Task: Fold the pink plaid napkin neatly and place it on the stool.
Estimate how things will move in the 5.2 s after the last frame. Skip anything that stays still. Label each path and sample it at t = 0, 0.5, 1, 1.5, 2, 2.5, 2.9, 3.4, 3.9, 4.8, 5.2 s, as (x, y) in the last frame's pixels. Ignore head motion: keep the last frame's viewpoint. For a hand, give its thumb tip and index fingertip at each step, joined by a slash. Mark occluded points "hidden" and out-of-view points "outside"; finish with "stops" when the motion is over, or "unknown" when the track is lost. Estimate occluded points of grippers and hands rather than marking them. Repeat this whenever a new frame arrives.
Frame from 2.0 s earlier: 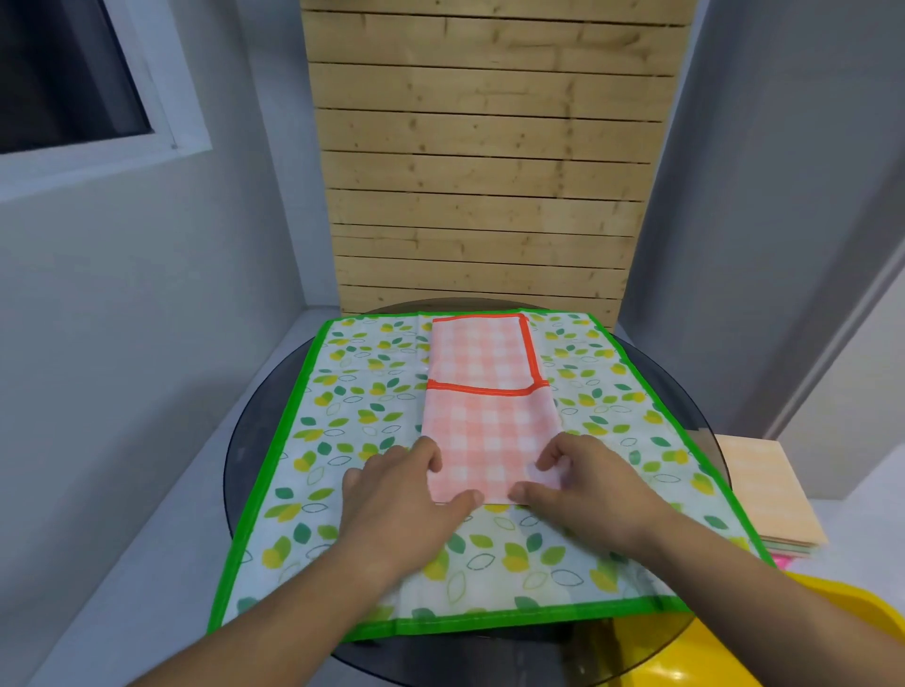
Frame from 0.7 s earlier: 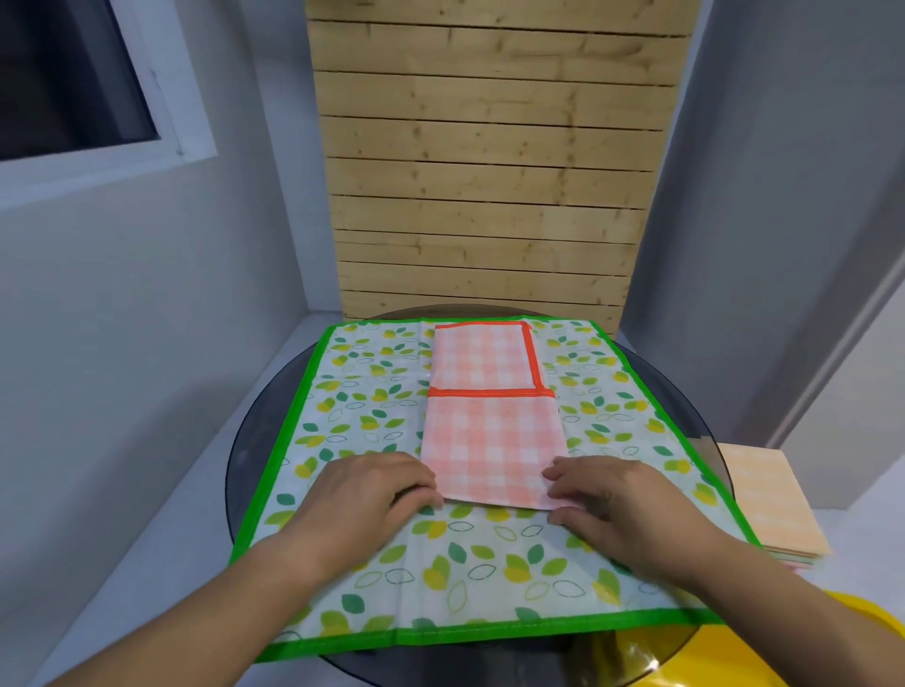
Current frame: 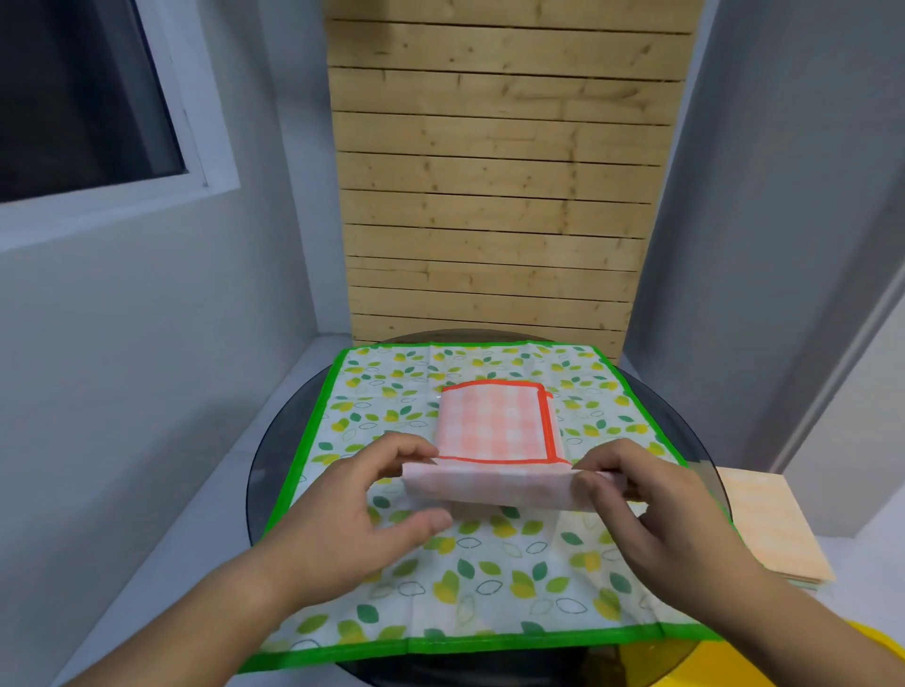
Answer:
left hand: (443, 513)/(436, 461) (428, 477)/(446, 463) (436, 473)/(428, 460) (448, 496)/(445, 473) (443, 488)/(444, 458) (435, 480)/(445, 460) (483, 490)/(446, 463) (480, 492)/(446, 458) (442, 503)/(445, 460) (484, 441)/(484, 402) (488, 449)/(475, 406)
right hand: (587, 474)/(581, 490) (566, 510)/(570, 460) (548, 480)/(558, 487) (541, 478)/(551, 440) (545, 494)/(563, 433) (547, 482)/(553, 452) (547, 485)/(550, 471) (494, 493)/(532, 443) (544, 508)/(540, 464) (497, 441)/(499, 406) (499, 445)/(515, 406)

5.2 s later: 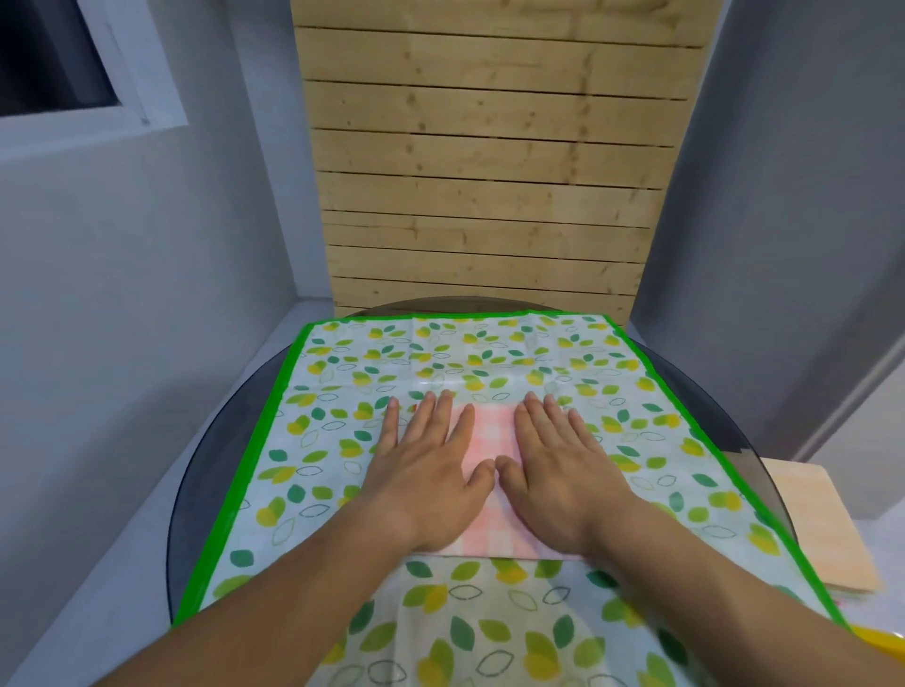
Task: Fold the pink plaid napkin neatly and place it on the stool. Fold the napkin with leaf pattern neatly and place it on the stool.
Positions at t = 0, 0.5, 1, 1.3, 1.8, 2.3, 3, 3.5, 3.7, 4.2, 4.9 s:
pink plaid napkin: (493, 473) (495, 475) (493, 473) (498, 471) (510, 475) (794, 477) (885, 525) (780, 506) (775, 511) (784, 509) (811, 498)
left hand: (487, 454)/(471, 397) (468, 454)/(453, 400) (454, 444)/(435, 383) (442, 444)/(404, 423) (464, 459)/(434, 438) (786, 505)/(731, 426) outside/(817, 486) (778, 516)/(724, 471) (780, 525)/(716, 479) (796, 522)/(728, 470) outside
right hand: (501, 450)/(520, 397) (523, 452)/(529, 399) (549, 442)/(546, 387) (585, 450)/(583, 439) (583, 473)/(579, 460) outside/(893, 453) outside (845, 514)/(834, 495) (832, 519)/(825, 498) (837, 512)/(839, 484) outside

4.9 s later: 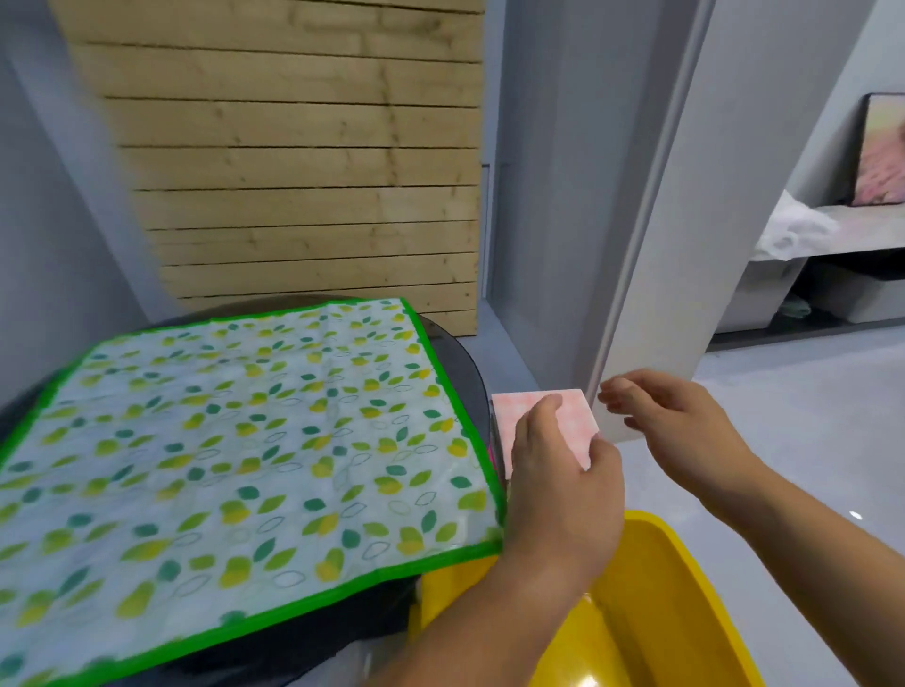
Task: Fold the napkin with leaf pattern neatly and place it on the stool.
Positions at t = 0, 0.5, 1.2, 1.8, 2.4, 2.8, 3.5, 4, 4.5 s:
leaf-patterned napkin with green trim: (247, 432) (247, 432) (300, 426) (289, 415) (324, 401) (327, 408) (331, 416) (319, 408) (316, 399)
left hand: (594, 419)/(565, 378) (134, 668)/(179, 586) (106, 658)/(114, 631) (83, 598)/(90, 598) (137, 347)/(118, 359) (200, 361)/(195, 382) (207, 365)/(210, 370) (238, 424)/(240, 389) (241, 439)/(240, 393)
right hand: (618, 375)/(596, 390) (196, 598)/(211, 579) (161, 647)/(183, 641) (134, 588)/(172, 585) (277, 334)/(281, 341) (307, 347)/(313, 361) (311, 356)/(323, 365) (310, 357)/(320, 365) (240, 388)/(269, 367)

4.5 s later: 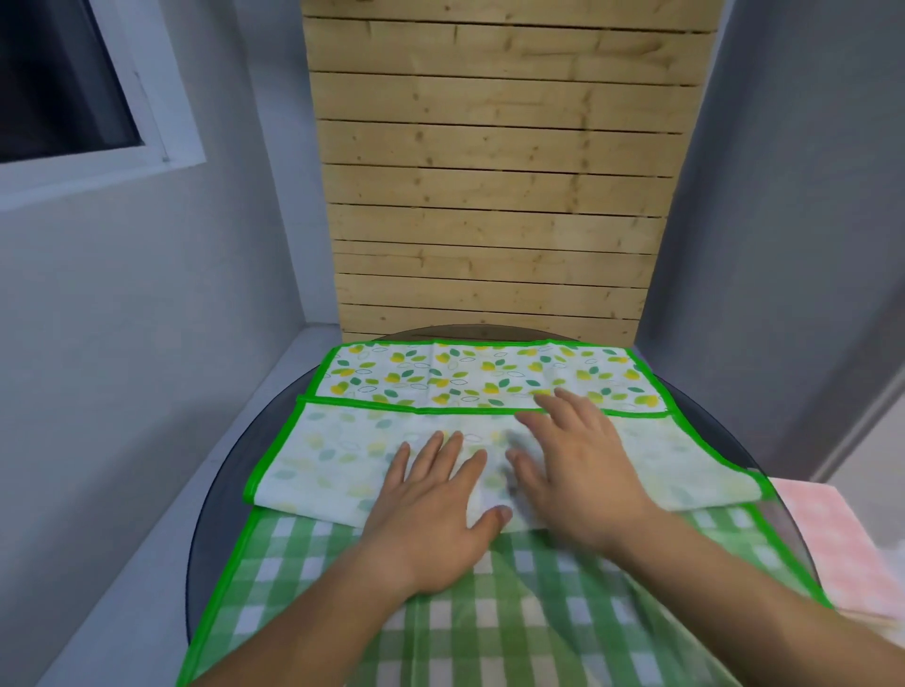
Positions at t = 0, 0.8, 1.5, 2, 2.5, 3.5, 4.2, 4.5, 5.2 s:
leaf-patterned napkin with green trim: (492, 435) (491, 437) (489, 442) (495, 434) (493, 437) (495, 436) (472, 436) (475, 432) (498, 417)
left hand: (501, 501)/(483, 440) (497, 501)/(479, 441) (315, 487)/(326, 438) (483, 474)/(487, 431) (506, 491)/(490, 439) (526, 462)/(518, 452) (527, 446)/(518, 411) (528, 446)/(519, 408) (533, 446)/(523, 425)
right hand: (515, 447)/(520, 419) (521, 510)/(517, 451) (515, 505)/(510, 453) (515, 504)/(513, 454) (639, 505)/(645, 453) (597, 489)/(615, 510) (536, 339)/(542, 343) (539, 322)/(545, 312) (564, 314)/(571, 325)

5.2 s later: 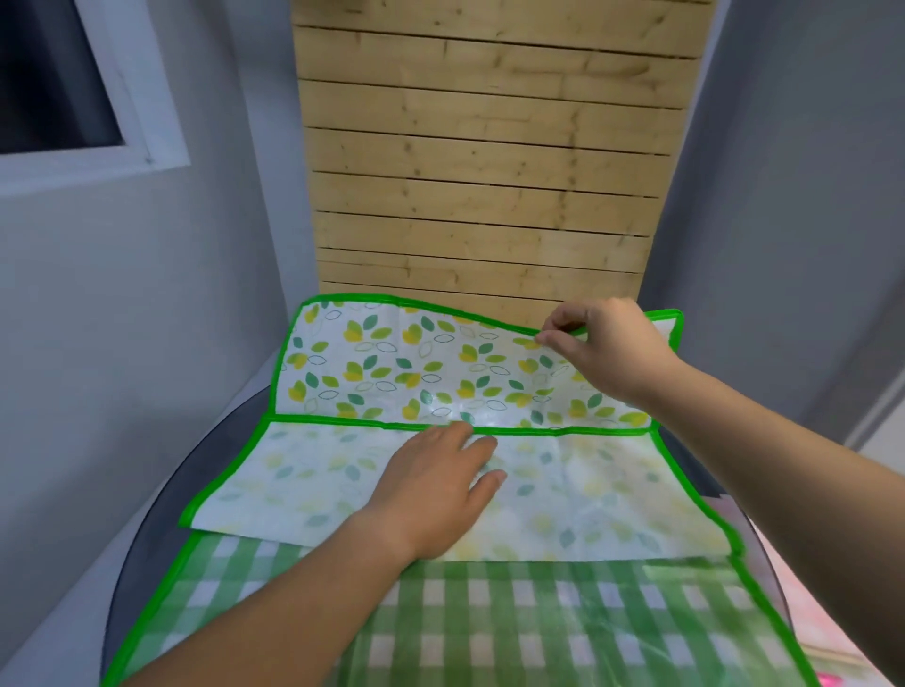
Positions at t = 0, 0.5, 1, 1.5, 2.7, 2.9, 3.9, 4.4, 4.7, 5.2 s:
leaf-patterned napkin with green trim: (467, 436) (474, 486) (466, 490) (466, 491) (459, 490) (458, 493) (454, 491) (448, 496) (455, 509) (477, 572)
left hand: (499, 469)/(492, 445) (512, 493)/(505, 401) (457, 556)/(474, 492) (454, 553)/(475, 509) (380, 446)/(349, 411) (327, 438)/(288, 409) (459, 463)/(440, 416) (418, 443)/(410, 438) (413, 437)/(396, 434) (396, 593)/(411, 540)
right hand: (535, 331)/(543, 343) (554, 500)/(555, 502) (559, 564)/(558, 571) (565, 567)/(571, 580) (473, 476)/(475, 432) (473, 478)/(475, 434) (589, 466)/(611, 428) (585, 457)/(602, 415) (561, 484)/(562, 432) outside/(515, 622)

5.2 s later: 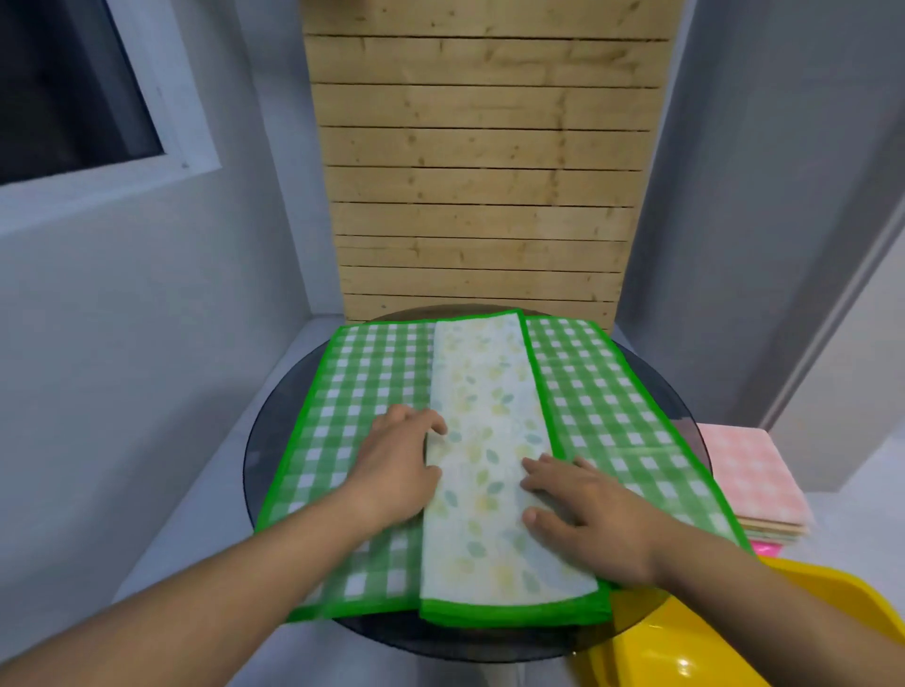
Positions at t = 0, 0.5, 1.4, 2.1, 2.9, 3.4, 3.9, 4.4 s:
leaf-patterned napkin with green trim: (489, 446) (489, 452) (488, 455) (484, 439) (487, 422) (479, 406) (475, 406) (470, 402)
left hand: (434, 465)/(442, 432) (475, 608)/(465, 583) (470, 631)/(458, 625) (482, 572)/(467, 556) (455, 474)/(463, 464) (432, 396)/(446, 396) (433, 451)/(424, 443) (437, 439)/(437, 434)
right hand: (521, 512)/(516, 478) (532, 609)/(556, 583) (539, 643)/(543, 621) (532, 571)/(547, 568) (571, 393)/(528, 427) (540, 444)/(528, 444) (532, 424)/(539, 408) (526, 431)/(521, 428)

